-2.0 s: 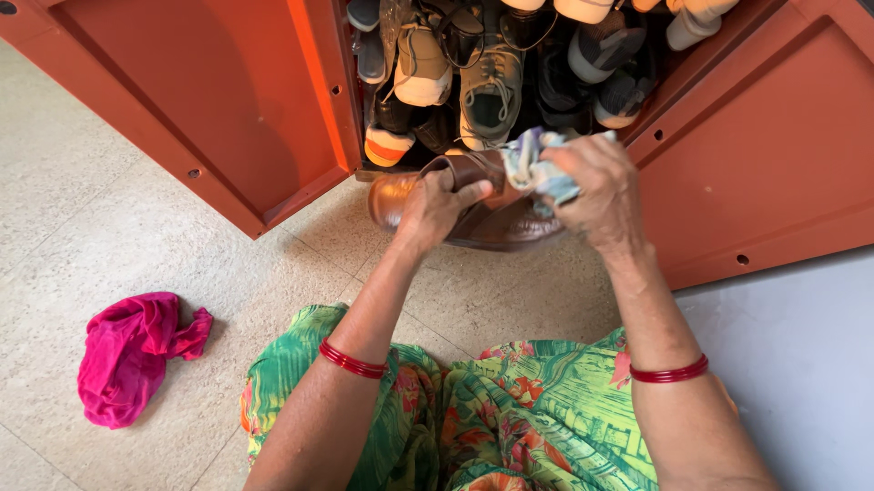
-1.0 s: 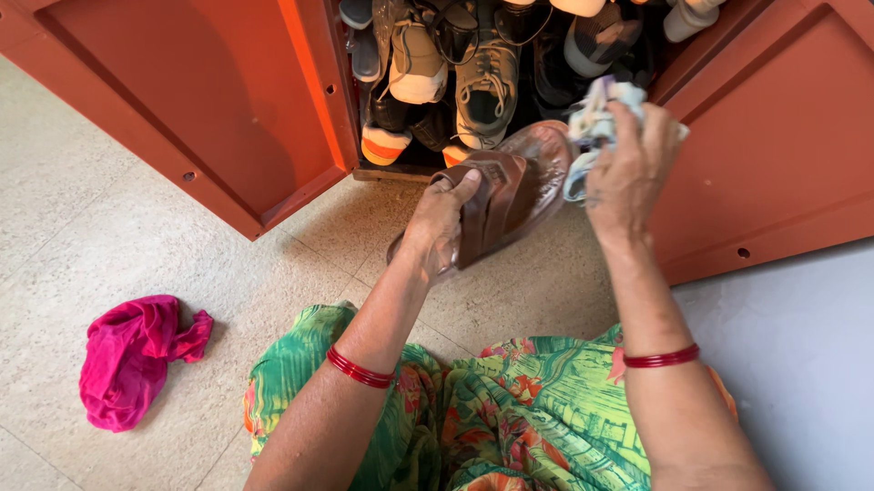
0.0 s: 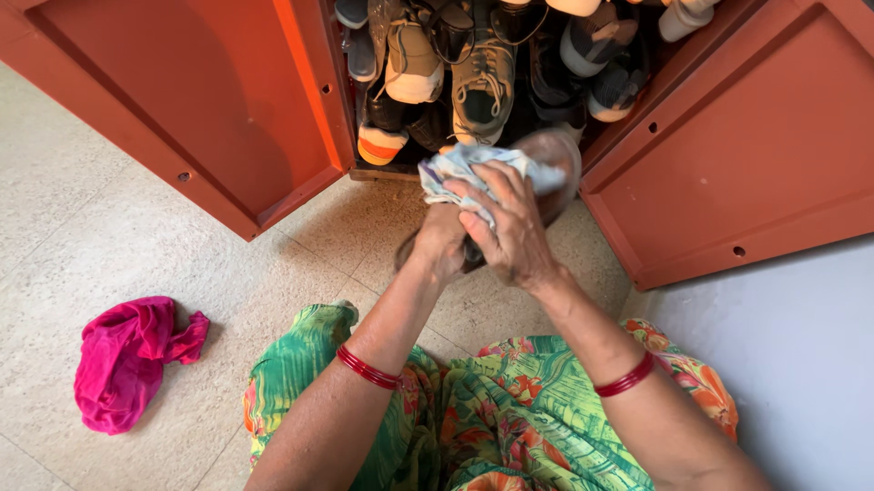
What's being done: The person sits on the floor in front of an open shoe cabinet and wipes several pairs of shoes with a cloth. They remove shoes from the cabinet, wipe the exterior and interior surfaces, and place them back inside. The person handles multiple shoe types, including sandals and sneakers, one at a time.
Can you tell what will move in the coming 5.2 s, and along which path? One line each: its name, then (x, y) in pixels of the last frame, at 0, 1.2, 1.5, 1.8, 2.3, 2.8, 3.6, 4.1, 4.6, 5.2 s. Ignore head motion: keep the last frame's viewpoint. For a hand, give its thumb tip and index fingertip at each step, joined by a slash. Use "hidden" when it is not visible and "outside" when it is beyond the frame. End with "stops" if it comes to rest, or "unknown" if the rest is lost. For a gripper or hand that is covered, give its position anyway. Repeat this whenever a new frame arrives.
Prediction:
brown leather sandal: (498, 198) (487, 203) (473, 190) (482, 186) (478, 190) (480, 193) (461, 220) (444, 192) (446, 163) (442, 166)
pale blue patterned cloth: (475, 173) (544, 131) (529, 137) (521, 208) (542, 145) (493, 166) (510, 160) (523, 136) (592, 129) (546, 140)
left hand: (484, 191)/(488, 178) (474, 180)/(487, 175) (459, 164)/(470, 161) (453, 164)/(463, 160) (463, 165)/(472, 157) (446, 157)/(477, 160) (487, 191)/(491, 181) (497, 206)/(496, 210) (474, 212)/(477, 217) (472, 212)/(478, 220)
right hand: (480, 211)/(467, 179) (534, 173)/(532, 141) (524, 204)/(517, 140) (525, 199)/(519, 193) (529, 199)/(523, 162) (502, 198)/(487, 164) (506, 189)/(481, 171) (522, 170)/(507, 165) (594, 147)/(569, 125) (557, 166)/(529, 146)

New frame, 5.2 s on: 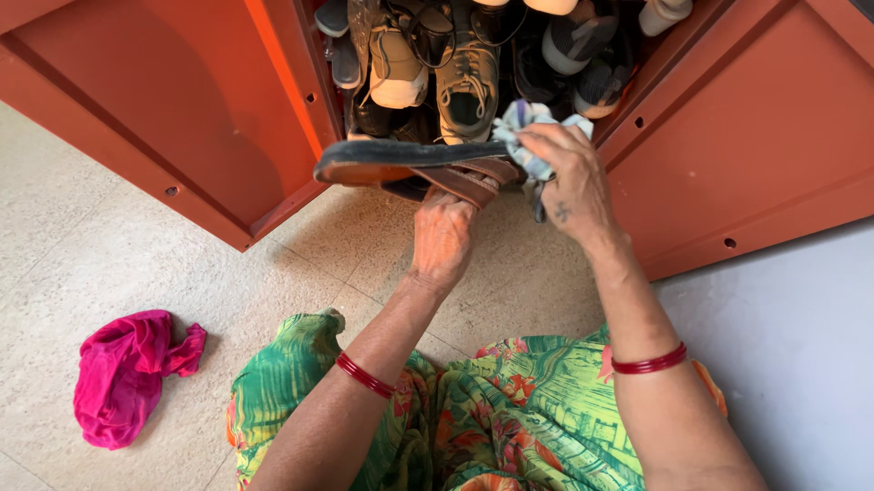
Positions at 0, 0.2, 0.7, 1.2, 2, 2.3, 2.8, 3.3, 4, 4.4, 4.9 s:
brown leather sandal: (430, 166) (426, 166) (473, 199) (460, 179) (476, 186) (459, 169) (478, 189) (473, 170) (462, 174) (481, 187) (465, 168)
pale blue patterned cloth: (533, 136) (542, 143) (475, 148) (511, 117) (532, 121) (503, 171) (540, 126) (527, 213) (497, 198) (544, 127) (521, 200)
left hand: (462, 211)/(469, 219) (449, 206)/(464, 209) (458, 168)/(471, 165) (423, 152)/(454, 145) (444, 156)/(474, 151) (418, 153)/(449, 149) (445, 164)/(474, 160) (423, 159)/(452, 158) (420, 158)/(447, 156) (443, 166)/(462, 161) (414, 152)/(439, 145)
right hand: (545, 162)/(516, 143) (556, 170)/(534, 140) (485, 179)/(461, 154) (516, 157)/(503, 127) (539, 173)/(526, 126) (507, 210)/(497, 185) (535, 175)/(520, 125) (529, 193)/(521, 187) (496, 215)/(497, 204) (542, 162)/(545, 126) (531, 194)/(525, 182)

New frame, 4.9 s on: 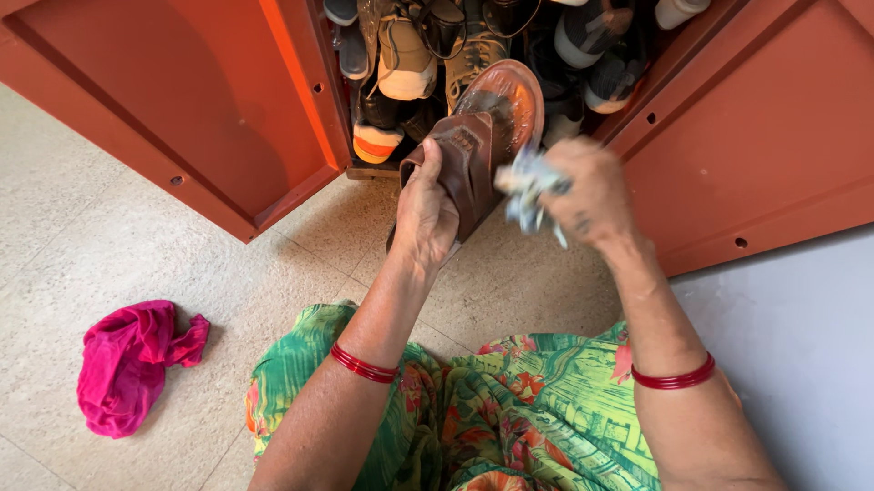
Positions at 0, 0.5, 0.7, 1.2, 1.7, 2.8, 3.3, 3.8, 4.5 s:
brown leather sandal: (474, 157) (482, 133) (448, 120) (467, 125) (494, 167) (446, 167) (426, 147) (408, 145) (424, 160)
pale blue patterned cloth: (530, 191) (475, 171) (493, 191) (526, 156) (549, 148) (497, 156) (547, 123) (550, 154) (539, 148)
left hand: (423, 140)/(447, 133) (412, 144)/(449, 146) (373, 126)/(415, 110) (419, 141)/(468, 130) (484, 158)/(478, 153) (462, 186)/(447, 149) (424, 162)/(400, 120) (409, 158)/(388, 118) (420, 169)/(398, 132)
right hand: (540, 185)/(535, 172) (489, 209)/(460, 176) (492, 190)/(494, 182) (511, 163)/(526, 161) (524, 149)/(542, 157) (496, 176)/(487, 148) (541, 149)/(556, 115) (550, 159)/(552, 144) (533, 146)/(531, 143)

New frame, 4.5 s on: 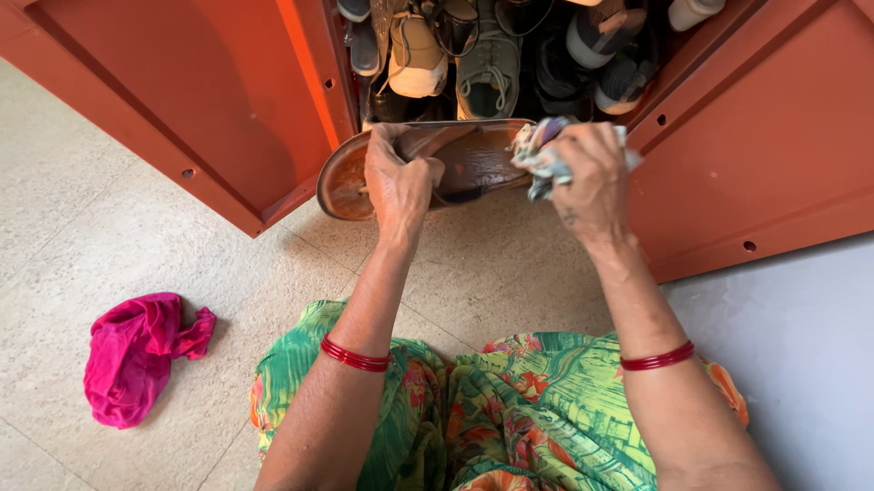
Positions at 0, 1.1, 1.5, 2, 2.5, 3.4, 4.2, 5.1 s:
brown leather sandal: (434, 164) (462, 198) (448, 189) (486, 175) (507, 146) (528, 174) (454, 223) (445, 156)
pale blue patterned cloth: (549, 154) (493, 175) (510, 181) (530, 164) (565, 154) (595, 176) (500, 268) (473, 199)
left hand: (431, 173)/(410, 136) (482, 199)/(452, 109) (460, 197)/(441, 92) (473, 193)/(471, 113) (500, 181)/(453, 132) (527, 218)/(515, 214) (464, 261)/(456, 264) (430, 178)/(426, 169)
right hand: (542, 152)/(540, 149) (485, 206)/(484, 167) (506, 196)/(511, 171) (522, 163)/(535, 163) (561, 164)/(571, 158) (591, 177)/(595, 159) (491, 249)/(489, 254) (470, 188)/(467, 181)

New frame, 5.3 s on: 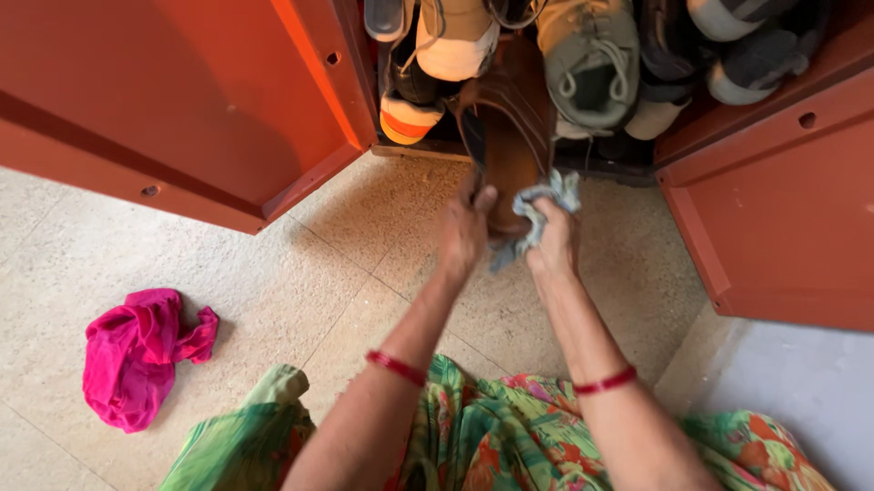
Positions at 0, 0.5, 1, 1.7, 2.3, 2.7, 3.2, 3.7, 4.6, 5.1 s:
brown leather sandal: (508, 143) (495, 133) (529, 155) (519, 109) hidden hidden hidden hidden hidden hidden
pale blue patterned cloth: (539, 211) (526, 180) (565, 207) (542, 127) (527, 200) (614, 187) (558, 247) (584, 258) (616, 200) (605, 80)
olive green lace-up sneaker: (590, 65) (590, 65) (590, 65) (590, 65) (590, 65) (590, 65) (576, 77) (551, 168) (615, 57) (603, 3)
left hand: (488, 197)/(475, 179) (473, 164)/(461, 149) (512, 174)/(489, 157) (516, 130)/(481, 121) (488, 195)/(482, 193) (538, 160)/(540, 156) (555, 169)/(511, 138) (506, 237)/(503, 218) (560, 86)/(555, 98) (634, 93)/(567, 33)
right hand: (534, 199)/(533, 190) (524, 168)/(522, 160) (563, 192)/(566, 176) (546, 115)/(542, 112) (528, 202)/(528, 193) (630, 178)/(633, 165) (571, 228)/(563, 219) (590, 233)/(581, 235) (611, 172)/(667, 112) (614, 83)/(623, 43)

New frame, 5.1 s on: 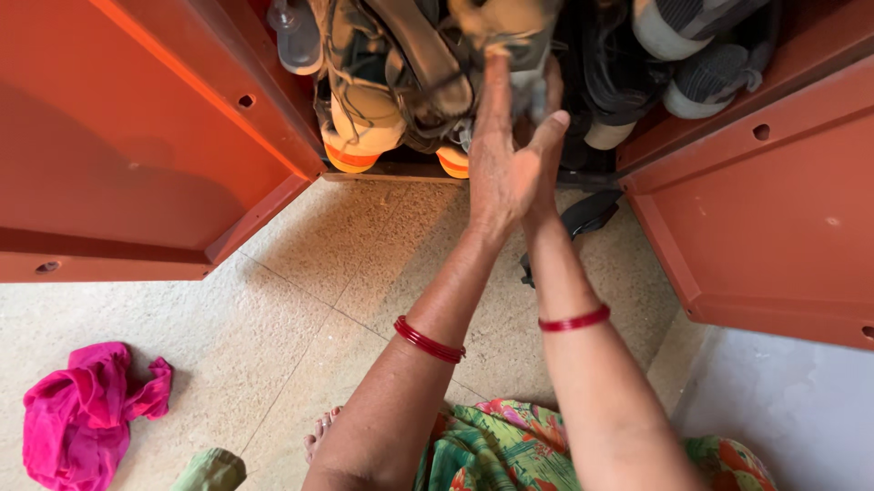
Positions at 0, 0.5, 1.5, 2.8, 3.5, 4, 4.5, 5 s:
pale blue patterned cloth: (533, 98) (471, 154) (443, 136) (523, 237) (529, 312) (517, 294) (483, 290) (492, 236)
olive green lace-up sneaker: (508, 27) (511, 25) (505, 69) stops
black strappy heeled sandal: (576, 222) (576, 222) (576, 222) (576, 222) (575, 235) (547, 228) (516, 211) (523, 162)
black strappy heeled sandal: (430, 61) (430, 61) (396, 32) hidden hidden hidden hidden hidden
tan sneaker with white sole: (363, 89) (363, 89) (347, 73) (364, 62) stops
left hand: (560, 119)/(484, 53) (595, 73)/(500, 35) (392, 123)/(310, 92) (509, 191)/(507, 195) (544, 265)/(523, 259) (515, 239)/(496, 234) (484, 249)/(474, 236) (477, 206)/(478, 195)
right hand: (542, 103)/(549, 56) (514, 114)/(506, 99) (447, 83)/(430, 98) (557, 209)/(549, 200) (547, 272)/(547, 273) (523, 252)/(516, 256) (499, 262)/(492, 251) (509, 212)/(508, 190)

